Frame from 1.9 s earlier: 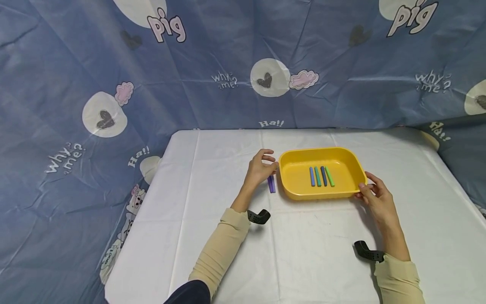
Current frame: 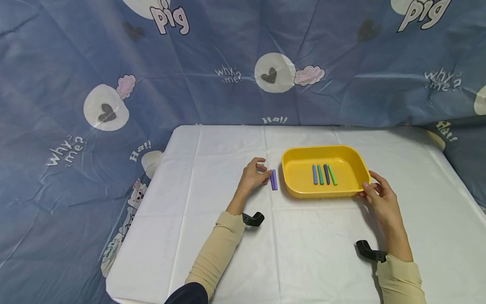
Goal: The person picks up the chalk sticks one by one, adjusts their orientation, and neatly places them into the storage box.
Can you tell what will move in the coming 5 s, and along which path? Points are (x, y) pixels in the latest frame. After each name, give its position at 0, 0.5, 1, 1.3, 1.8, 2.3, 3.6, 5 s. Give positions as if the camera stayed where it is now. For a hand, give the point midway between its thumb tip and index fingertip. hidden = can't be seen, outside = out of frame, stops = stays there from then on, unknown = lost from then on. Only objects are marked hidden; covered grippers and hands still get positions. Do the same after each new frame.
dark purple chalk stick: (272, 180) (272, 180) (272, 179) (270, 179) (268, 178) (263, 175) (272, 167) (282, 166)
left hand: (264, 166) (267, 171) (268, 174) (266, 174) (264, 173) (260, 170) (267, 162) (277, 160)

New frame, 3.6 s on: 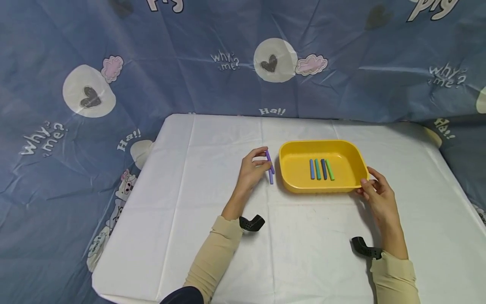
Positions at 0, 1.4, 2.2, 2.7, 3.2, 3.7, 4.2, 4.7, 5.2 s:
dark purple chalk stick: (270, 162) (280, 161) (287, 159) (292, 159) (297, 160) (301, 160) (304, 160) (308, 160) (310, 161)
left hand: (264, 156) (275, 154) (280, 153) (285, 152) (291, 152) (296, 152) (299, 152) (302, 153) (306, 153)

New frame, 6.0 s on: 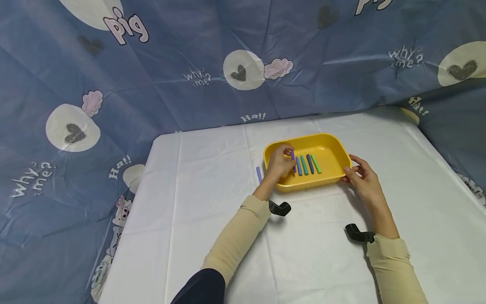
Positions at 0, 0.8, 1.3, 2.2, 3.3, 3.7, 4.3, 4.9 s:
left hand: (289, 155) (287, 160) (286, 163) (285, 161) (277, 147) (271, 147) (259, 148) (254, 150)

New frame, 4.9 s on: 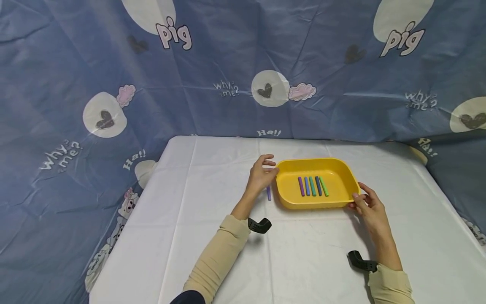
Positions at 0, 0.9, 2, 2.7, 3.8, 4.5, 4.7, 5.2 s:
light lavender chalk stick: (269, 192) (269, 192) (269, 192) (268, 189) (266, 180) (276, 171) (282, 170) (290, 171)
left hand: (271, 162) (265, 167) (255, 176) (265, 184) (262, 175) (270, 165) (275, 165) (283, 166)

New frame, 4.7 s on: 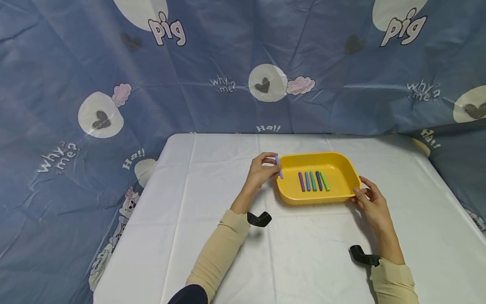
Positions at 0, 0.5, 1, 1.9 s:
light lavender chalk stick: (279, 167) (287, 168) (294, 169) (302, 172)
left hand: (274, 161) (282, 162) (290, 163) (297, 165)

